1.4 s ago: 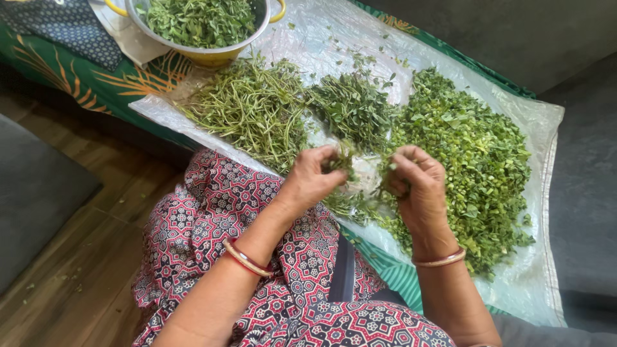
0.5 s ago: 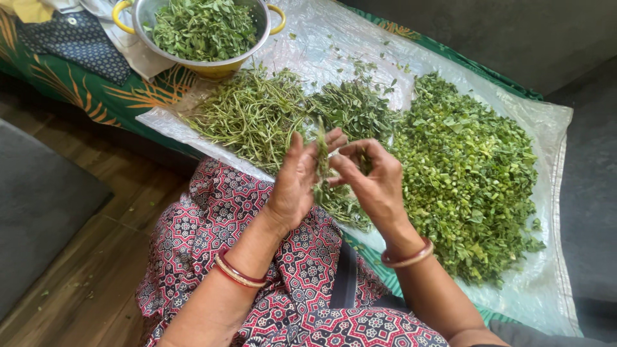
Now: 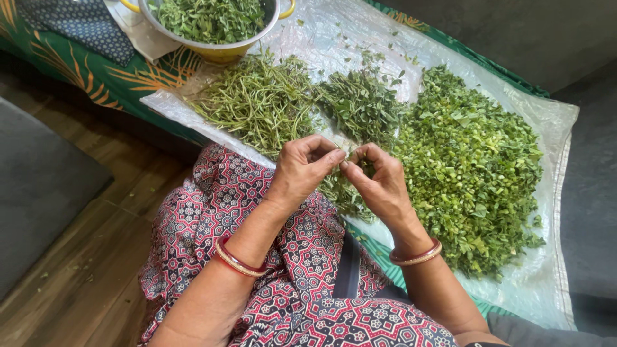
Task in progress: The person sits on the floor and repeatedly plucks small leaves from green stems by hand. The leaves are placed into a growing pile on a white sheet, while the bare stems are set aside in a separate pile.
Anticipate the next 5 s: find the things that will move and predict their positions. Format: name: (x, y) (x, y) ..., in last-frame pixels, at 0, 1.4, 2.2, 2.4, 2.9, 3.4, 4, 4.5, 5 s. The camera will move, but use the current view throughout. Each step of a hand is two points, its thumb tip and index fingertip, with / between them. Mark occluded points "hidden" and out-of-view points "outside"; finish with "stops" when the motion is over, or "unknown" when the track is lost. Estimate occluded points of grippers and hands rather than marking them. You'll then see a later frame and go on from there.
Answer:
leafy green sprig: (345, 159) (332, 160) (331, 172) (332, 171) (328, 162) (328, 165) (326, 170) (326, 170) (310, 162)
left hand: (343, 155)/(341, 156) (336, 159)/(331, 165) (326, 144)/(318, 153) (331, 150)/(325, 156) (334, 161)/(327, 167) (331, 159)/(328, 163) (329, 170)/(330, 164) (330, 173)/(324, 165) (318, 162)/(311, 157)
right hand: (346, 167)/(351, 168) (342, 168)/(342, 155) (331, 184)/(342, 168) (334, 180)/(338, 175) (350, 166)/(345, 169) (344, 177)/(340, 172) (358, 170)/(356, 172) (338, 176)/(342, 174) (355, 175)/(347, 175)

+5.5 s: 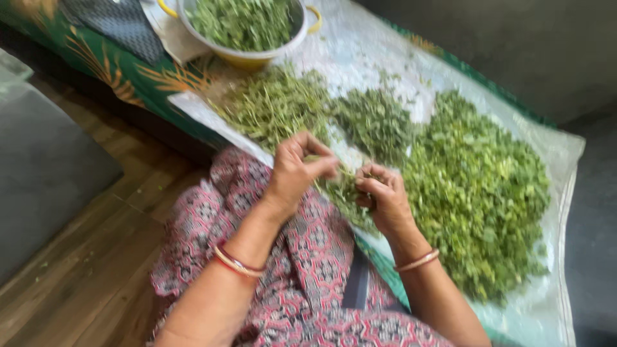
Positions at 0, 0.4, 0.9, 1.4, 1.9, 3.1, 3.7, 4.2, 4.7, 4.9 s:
leafy green sprig: hidden hidden hidden hidden (366, 176) (352, 191) (351, 196) (355, 190) (351, 191) (349, 191)
handful of plucked leaves: (366, 193) (322, 19) (250, 5) hidden hidden hidden hidden hidden hidden hidden
left hand: (335, 158)/(327, 154) (322, 146)/(326, 120) (339, 169)/(330, 129) (351, 172)/(332, 171) (347, 163)/(341, 145) (351, 182)/(344, 187) (347, 172)/(346, 172) (357, 184)/(354, 179) (354, 188)/(345, 191) (355, 185)/(350, 189)
right hand: (359, 181)/(359, 181) (329, 5)/(327, 7) (254, 18)/outside (394, 142)/(395, 145) (378, 177)/(378, 171) (365, 187)/(361, 178) (374, 177)/(364, 176) (358, 193)/(355, 189) (362, 192)/(362, 180) (358, 188)/(358, 186)

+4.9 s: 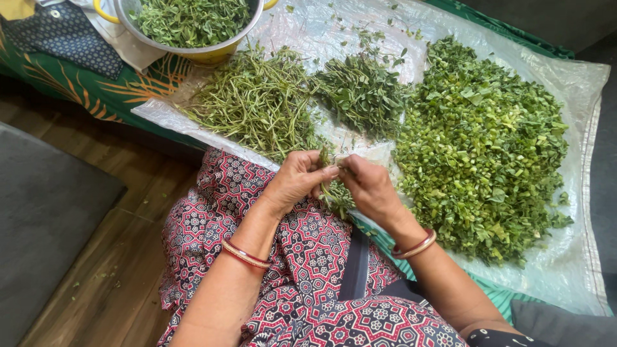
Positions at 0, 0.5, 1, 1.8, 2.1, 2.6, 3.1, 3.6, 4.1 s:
leafy green sprig: (333, 176) (328, 178) (325, 172) (332, 163) (331, 166) (322, 181) (323, 180) (331, 171) (324, 180)
handful of plucked leaves: hidden (360, 179) (347, 177) (354, 172) (355, 174) (356, 178) (349, 176) (354, 172) (338, 187)
left hand: (337, 170)/(334, 175) (318, 148)/(316, 153) (327, 160)/(322, 164) (337, 166)/(330, 171) (330, 170)/(322, 168) (318, 154)/(314, 159) (320, 154)/(320, 157) (324, 160)/(321, 165) (320, 157)/(316, 161)
right hand: (342, 171)/(342, 170) (355, 169)/(343, 167) (337, 171)/(340, 171) (339, 175)/(341, 172) (334, 181)/(343, 178) (354, 155)/(351, 161) (330, 176)/(329, 177) (351, 158)/(350, 157) (335, 172)/(323, 172)

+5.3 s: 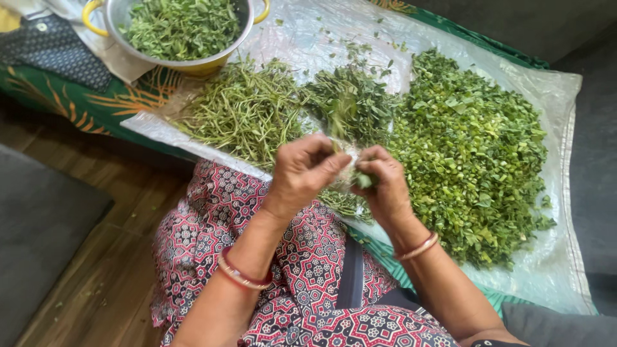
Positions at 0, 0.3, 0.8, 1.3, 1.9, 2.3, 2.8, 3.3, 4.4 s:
leafy green sprig: hidden hidden hidden hidden hidden (333, 190) (358, 169) (349, 189) (332, 170)
handful of plucked leaves: (363, 179) (390, 180) (380, 171) (374, 153) hidden hidden hidden hidden hidden
left hand: (347, 156)/(339, 163) (307, 108)/(272, 107) (315, 145)/(302, 135) (328, 148)/(317, 163) (300, 148)/(301, 149) (302, 144)/(303, 147) (324, 158)/(320, 145) (314, 138)/(320, 135) (333, 147)/(325, 159)
right hand: (365, 165)/(365, 162) (386, 169)/(383, 165) (365, 173)/(364, 171) (378, 136)/(371, 134) outside (330, 188)/(330, 178) (367, 160)/(364, 155) (361, 189)/(359, 182) (336, 177)/(345, 161)

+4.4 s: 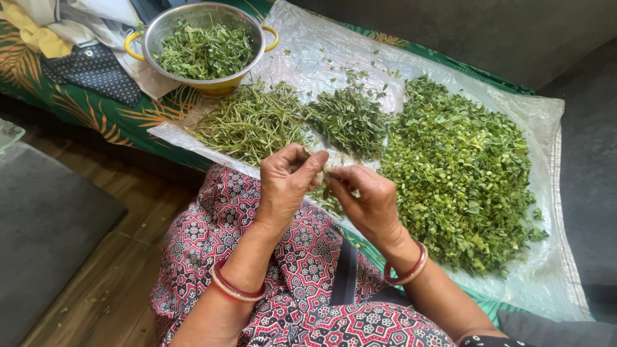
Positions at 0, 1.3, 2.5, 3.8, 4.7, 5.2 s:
thin green sprig: hidden hidden hidden (340, 198) (339, 174) (323, 177)
left hand: (323, 155)/(317, 166) (317, 160)/(313, 165) (316, 158)/(316, 167) (331, 175)/(327, 169) (324, 170)/(322, 175) (322, 170)/(319, 176)
right hand: (327, 182)/(334, 167) (323, 194)/(324, 181) (350, 176)/(343, 170) (351, 193)/(355, 192) (358, 156)/(358, 158) (326, 181)/(329, 171)

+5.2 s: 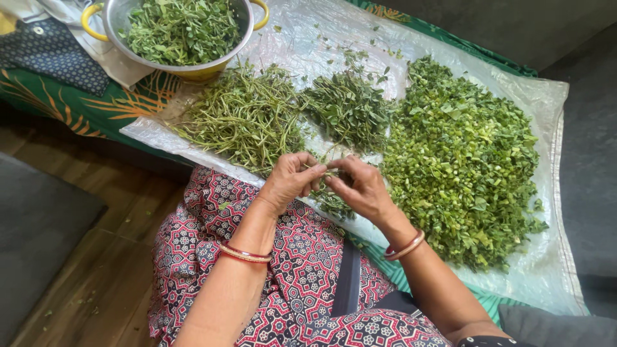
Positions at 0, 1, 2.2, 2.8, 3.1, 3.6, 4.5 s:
thin green sprig: (326, 174) (331, 178) (336, 180) (328, 183) (331, 181) (335, 185) hidden
left hand: (324, 167)/(321, 173) (324, 174)/(323, 179) (330, 180)/(330, 178) (325, 177)/(324, 176) (326, 179)/(325, 176) (328, 182)/(328, 181) (315, 166)/(315, 149)
right hand: (330, 180)/(332, 168) (347, 179)/(343, 177) (350, 178)/(348, 175) (339, 188)/(336, 187) (348, 184)/(338, 186) (363, 162)/(363, 167) (346, 204)/(344, 199)

